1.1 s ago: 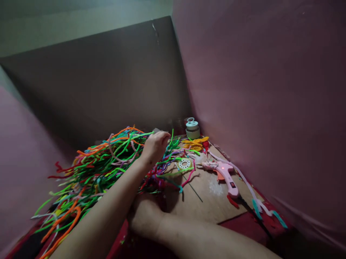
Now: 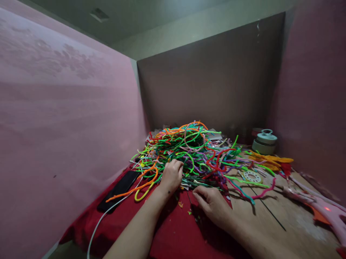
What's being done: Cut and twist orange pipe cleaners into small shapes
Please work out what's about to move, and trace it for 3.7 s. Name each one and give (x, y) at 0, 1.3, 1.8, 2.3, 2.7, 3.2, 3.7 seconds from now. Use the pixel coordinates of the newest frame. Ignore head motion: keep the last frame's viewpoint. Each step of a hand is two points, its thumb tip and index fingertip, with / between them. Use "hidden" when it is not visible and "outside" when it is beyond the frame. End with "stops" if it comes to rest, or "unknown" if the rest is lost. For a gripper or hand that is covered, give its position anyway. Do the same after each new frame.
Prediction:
long orange pipe cleaner: hidden hidden hidden (147, 123) (137, 122) (205, 147) (206, 164)
left hand: (182, 167)/(186, 167) (147, 149)/(147, 149) unknown
right hand: (195, 193)/(192, 201) (194, 192)/(191, 198) (193, 193)/(190, 199) (194, 192)/(190, 198) (194, 192)/(191, 198) (209, 168)/(205, 159) (234, 151)/(231, 154)

